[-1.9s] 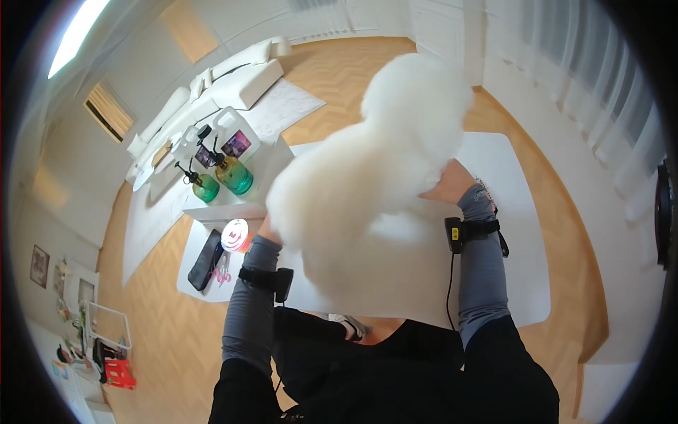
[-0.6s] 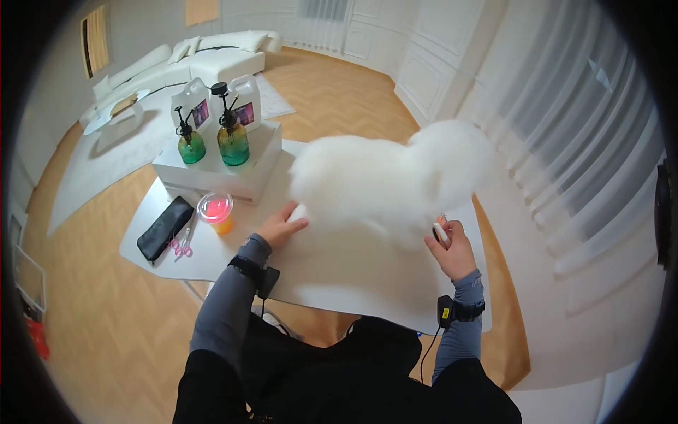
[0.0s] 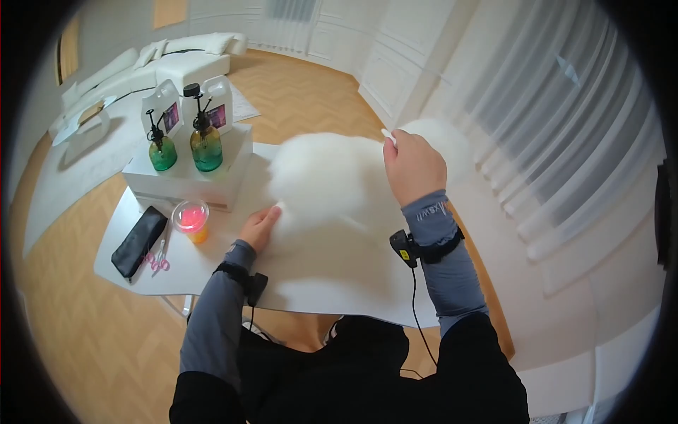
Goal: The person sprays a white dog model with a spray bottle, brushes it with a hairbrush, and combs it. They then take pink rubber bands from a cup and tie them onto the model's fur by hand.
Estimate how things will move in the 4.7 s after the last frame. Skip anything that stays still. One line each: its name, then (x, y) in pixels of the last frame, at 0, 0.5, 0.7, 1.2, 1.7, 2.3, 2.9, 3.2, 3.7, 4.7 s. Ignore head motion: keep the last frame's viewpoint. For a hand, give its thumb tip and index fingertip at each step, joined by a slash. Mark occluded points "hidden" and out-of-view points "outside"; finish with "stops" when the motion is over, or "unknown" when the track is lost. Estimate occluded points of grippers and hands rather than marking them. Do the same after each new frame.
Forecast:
fluffy white dog model: (355, 180) (342, 184) (326, 196) (362, 178) (338, 186) (361, 181) (362, 178) (372, 174) (361, 178) (358, 181)
white comb: (389, 136) (352, 146) (319, 148) (270, 209) hidden hidden (282, 198) (279, 186) hidden hidden
left hand: (276, 208)/(283, 210) (269, 203)/(278, 207) (271, 204)/(278, 208) (265, 202)/(275, 209) (264, 200)/(278, 212) (261, 198)/(279, 213) (259, 198)/(279, 208) (257, 196)/(279, 208) (249, 195)/(277, 203) (251, 200)/(270, 206)
right hand: (389, 142)/(394, 138) (351, 146)/(357, 155) (317, 151)/(325, 156) (280, 206)/(289, 208) (321, 136)/(330, 141) (277, 214)/(279, 209) (297, 215)/(289, 200) (285, 199)/(285, 190) (275, 206)/(279, 206) (312, 256)/(300, 246)

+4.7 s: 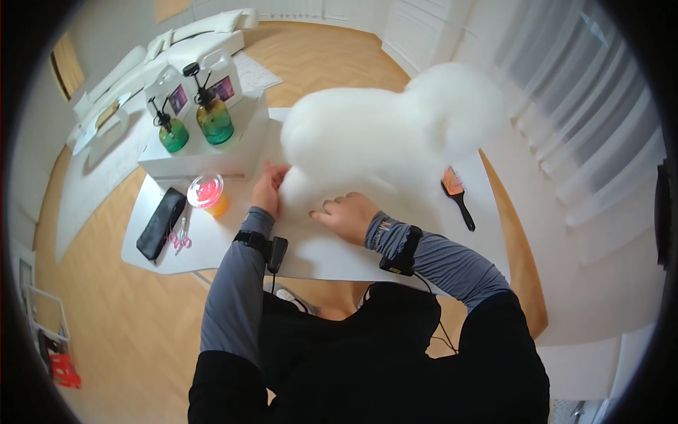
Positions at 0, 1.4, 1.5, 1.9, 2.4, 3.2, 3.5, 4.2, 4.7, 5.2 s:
fluffy white dog model: (379, 136) (379, 135) (379, 134) (382, 133) (381, 134) (370, 140) (354, 138) (365, 138) (402, 118) (392, 130)
white comb: hidden hidden hidden (416, 198) (409, 172) (457, 106) hidden hidden hidden (415, 52)
left hand: (267, 165)/(288, 169) (267, 165)/(287, 172) (267, 164)/(287, 171) (270, 164)/(289, 172) (270, 163)/(287, 171) (268, 165)/(281, 172) (268, 164)/(282, 172) (281, 167)/(290, 170) (285, 168)/(292, 171) unknown
right hand: (331, 217)/(318, 208) (342, 209)/(344, 207) (358, 191)/(361, 191) (413, 194)/(419, 196) (416, 187)/(417, 177) (449, 119)/(453, 94) (413, 105)/(413, 99) (387, 96)/(388, 99) (293, 118)/(297, 118) (414, 63)/(414, 57)

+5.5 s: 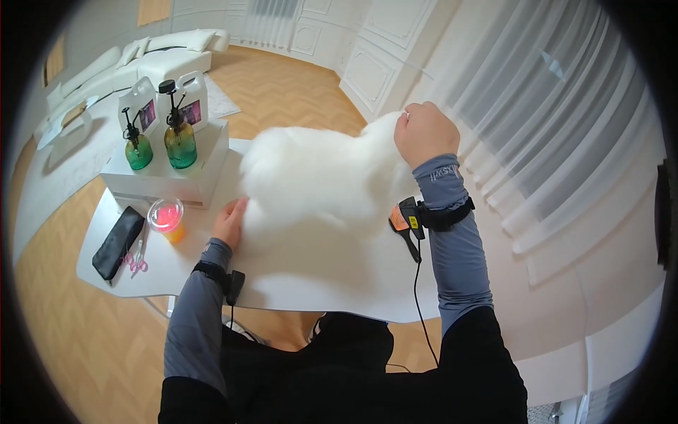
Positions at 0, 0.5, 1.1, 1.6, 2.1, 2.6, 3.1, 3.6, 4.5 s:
fluffy white dog model: (339, 175) (328, 176) (299, 199) (325, 176) (309, 179) (320, 184) (337, 175) (325, 176) (328, 176)
white comb: (406, 112) (347, 130) (260, 164) (265, 151) (269, 137) (274, 125) (424, 98) (409, 122) (378, 171)
right hand: (406, 117)/(409, 120) (357, 133)/(363, 136) (267, 168)/(262, 160) (350, 131)/(357, 131) (273, 130)/(274, 133) (284, 128)/(278, 128) (428, 105)/(425, 100) (378, 129)/(382, 136) (380, 186)/(381, 168)

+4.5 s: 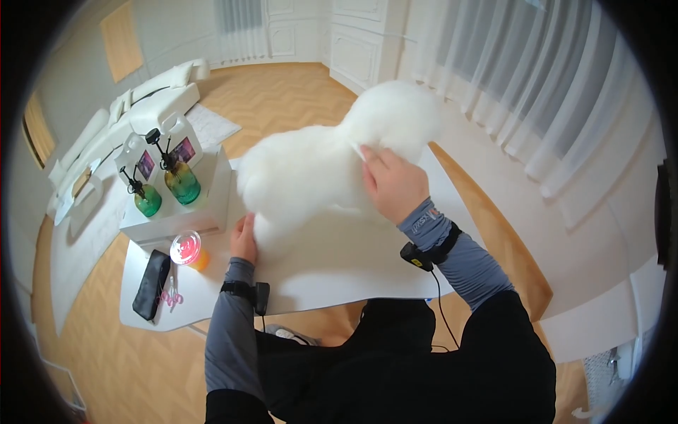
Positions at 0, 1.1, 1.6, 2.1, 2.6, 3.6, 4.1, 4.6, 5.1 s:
white comb: (361, 154) (360, 129) (385, 141) (372, 176) (400, 148) (400, 158) (409, 163) (399, 145) (440, 142)
right hand: (368, 168)/(364, 150) (363, 151)/(360, 134) (391, 161)/(386, 143) (384, 183)/(385, 174) (407, 161)/(414, 157) (406, 169)/(407, 160) (425, 166)/(421, 157) (419, 150)/(414, 144) (442, 151)/(442, 140)

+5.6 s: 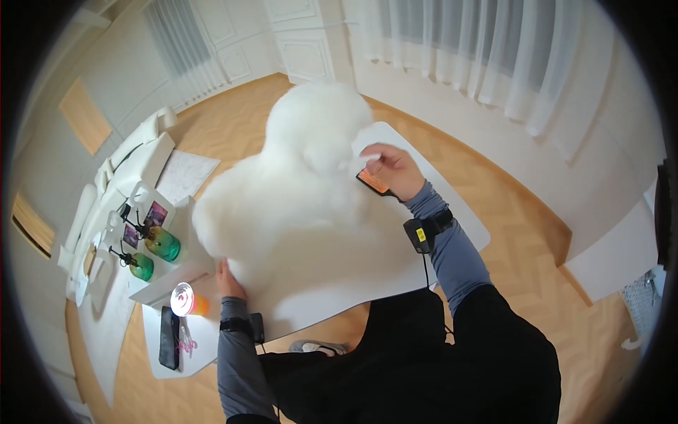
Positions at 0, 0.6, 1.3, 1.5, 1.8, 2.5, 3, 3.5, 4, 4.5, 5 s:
fluffy white dog model: (278, 189) (275, 189) (275, 190) (274, 191) (281, 191) (265, 195) (263, 199) (257, 202) (261, 198) stops
white comb: (368, 158) (358, 142) (359, 161) (359, 166) (360, 173) (345, 208) (350, 179) hidden hidden hidden hidden
left hand: (221, 259)/(229, 255) (226, 271)/(220, 255) (224, 271)/(216, 255) (222, 266)/(217, 255) (243, 272)/(235, 257) (243, 264)/(234, 253) (240, 269)/(229, 258) (234, 273)/(221, 262) stops
right hand: (368, 160)/(361, 153) (367, 145)/(367, 140) (346, 177)/(341, 168) (353, 196)/(351, 193) (365, 187)/(365, 188) (352, 213)/(350, 212) (351, 195)/(349, 191) (321, 176)/(318, 175) (342, 189)/(340, 183) (361, 211)/(360, 204) (386, 210)/(388, 196)

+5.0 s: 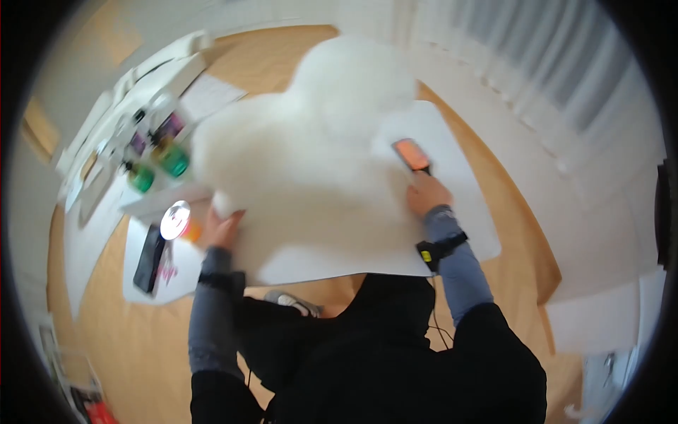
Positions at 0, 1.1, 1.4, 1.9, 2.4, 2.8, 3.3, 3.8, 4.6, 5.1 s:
clear cup of pink rubber bands: (180, 223) (180, 223) (184, 221) (254, 234) (259, 235) (255, 238) (220, 244) (198, 242) (192, 240) (188, 240)
clear plastic cup lid: (175, 219) (175, 219) (180, 217) (247, 231) (207, 227) hidden hidden hidden hidden hidden
left hand: (241, 208)/(230, 193) (194, 217)/(173, 195) (193, 223)/(175, 206) (262, 241)/(245, 215) (223, 235)/(206, 213) (187, 231)/(184, 232) (202, 245)/(200, 238) (190, 240)/(190, 238) (178, 232)/(175, 234) (175, 228)/(173, 232)
right hand: (413, 187)/(419, 175) (273, 207)/(269, 200) (263, 214)/(261, 211) (260, 257)/(240, 221) (268, 260)/(249, 219) (264, 263)/(245, 226) (225, 268)/(211, 228) (198, 263)/(188, 227) (201, 255)/(193, 219) (199, 251)/(192, 212)

